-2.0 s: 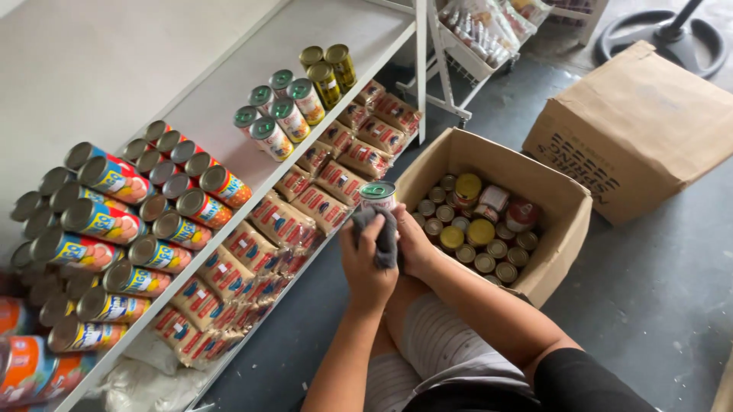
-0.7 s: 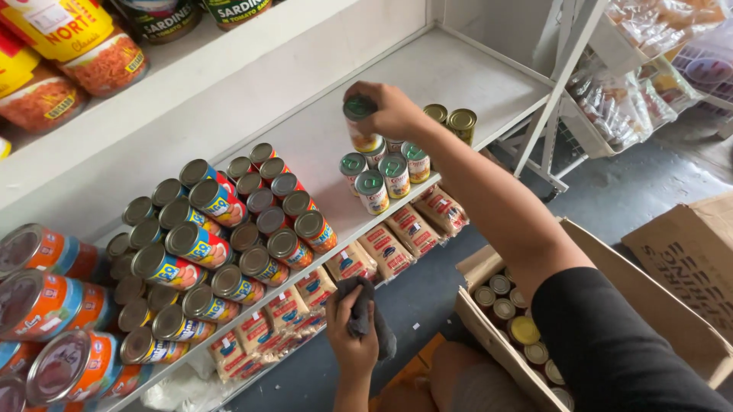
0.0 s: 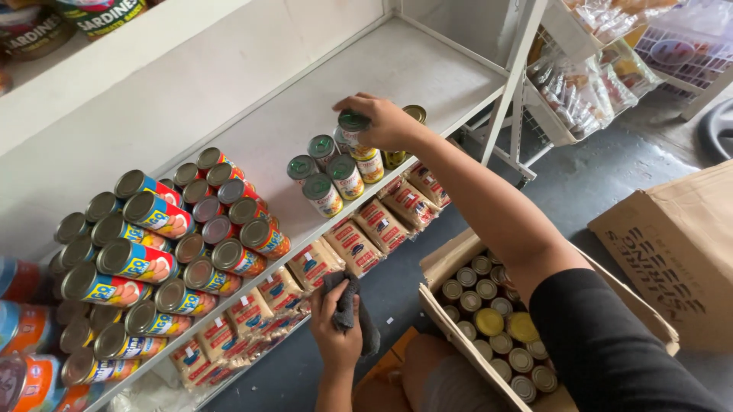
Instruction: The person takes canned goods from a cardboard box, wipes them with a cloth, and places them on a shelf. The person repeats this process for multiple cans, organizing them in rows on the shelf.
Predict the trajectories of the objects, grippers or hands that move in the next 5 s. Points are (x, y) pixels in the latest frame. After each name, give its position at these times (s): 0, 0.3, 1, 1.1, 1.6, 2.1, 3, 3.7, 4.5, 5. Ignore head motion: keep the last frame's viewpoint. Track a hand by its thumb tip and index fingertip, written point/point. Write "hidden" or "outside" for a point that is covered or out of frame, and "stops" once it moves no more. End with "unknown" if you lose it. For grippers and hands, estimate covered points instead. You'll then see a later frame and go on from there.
dark gray cloth: (347, 304) (371, 303) (451, 295) (449, 296) (445, 290) (445, 291) (445, 287) (437, 284) (442, 317) (403, 313)
white Century tuna can with green lid: (356, 133) (373, 135) stops
red Bingo can: hidden hidden hidden hidden hidden hidden hidden (462, 256) (448, 305) (415, 304)
left hand: (355, 295)/(345, 282) (376, 291)/(367, 277) (453, 282)/(456, 266) (450, 282)/(453, 267) (451, 274)/(448, 264) (452, 276)/(446, 265) (453, 274)/(449, 263) (446, 266)/(438, 256) (437, 309)/(448, 292) (407, 326)/(412, 312)
right hand: (359, 136)/(335, 108) (416, 142)/(404, 89) (527, 290)/(515, 274) (523, 288)/(510, 275) (476, 313)/(457, 288) (474, 280)/(458, 256) (458, 294)/(460, 269) (477, 253)/(463, 236) (451, 303)/(430, 248) (412, 337)/(402, 262)

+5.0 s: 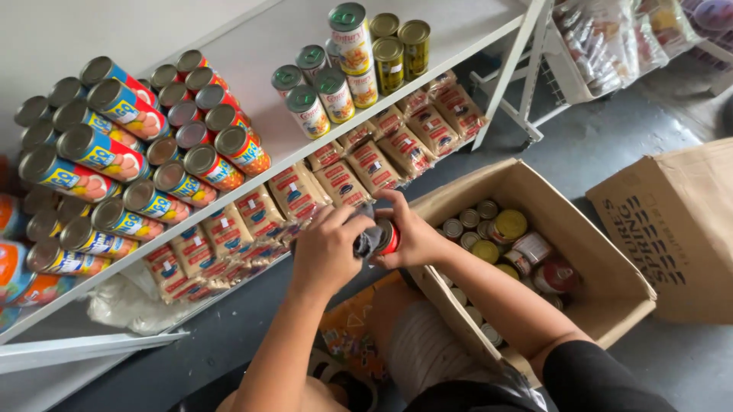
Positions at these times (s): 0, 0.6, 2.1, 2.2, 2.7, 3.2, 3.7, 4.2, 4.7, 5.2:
dark gray cloth: (365, 236) (256, 224) (284, 216) (285, 215) (308, 206) (429, 216) (424, 223) (416, 225) (404, 198) (393, 201)
red Bingo can: (385, 237) (329, 192) (253, 81) (255, 82) (227, 65) stops
red Bingo can: hidden hidden hidden hidden hidden hidden hidden (434, 229) (429, 214) (403, 210)
left hand: (368, 249)/(374, 235) (264, 213)/(254, 197) (287, 215)/(287, 192) (289, 213)/(288, 193) (305, 214)/(312, 189) (425, 222)/(441, 204) (433, 214)/(432, 203) (427, 209)/(424, 202) (415, 190)/(414, 180) (388, 211)/(394, 193)
right hand: (375, 264)/(376, 194) (327, 218)/(309, 168) (247, 77)/(218, 53) (255, 77)/(220, 52) (261, 67)/(237, 35) (463, 198)/(459, 189) (429, 245)/(429, 225) (429, 238)/(432, 218) (418, 236)/(418, 194) (387, 246)/(391, 188)

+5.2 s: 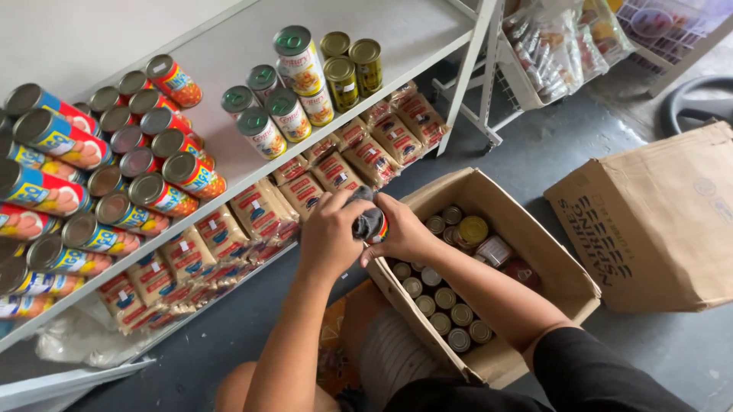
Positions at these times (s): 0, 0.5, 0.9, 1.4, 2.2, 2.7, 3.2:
dark gray cloth: (365, 219) (340, 227) (333, 225) (305, 226) (308, 211) (345, 235) (366, 240)
red Bingo can: (377, 227) (365, 230) (359, 229) (348, 220) (338, 212) (397, 213) (420, 225)
left hand: (361, 229)/(366, 210) (358, 231)/(351, 202) (342, 244)/(344, 214) (317, 235)/(318, 214) (312, 219)/(322, 203) (349, 244)/(353, 232) (386, 249)/(376, 238)
right hand: (361, 265)/(363, 204) (355, 267)/(356, 199) (344, 259)/(353, 195) (330, 243)/(349, 187) (314, 235)/(344, 185) (371, 221)/(413, 191) (395, 228)/(437, 202)

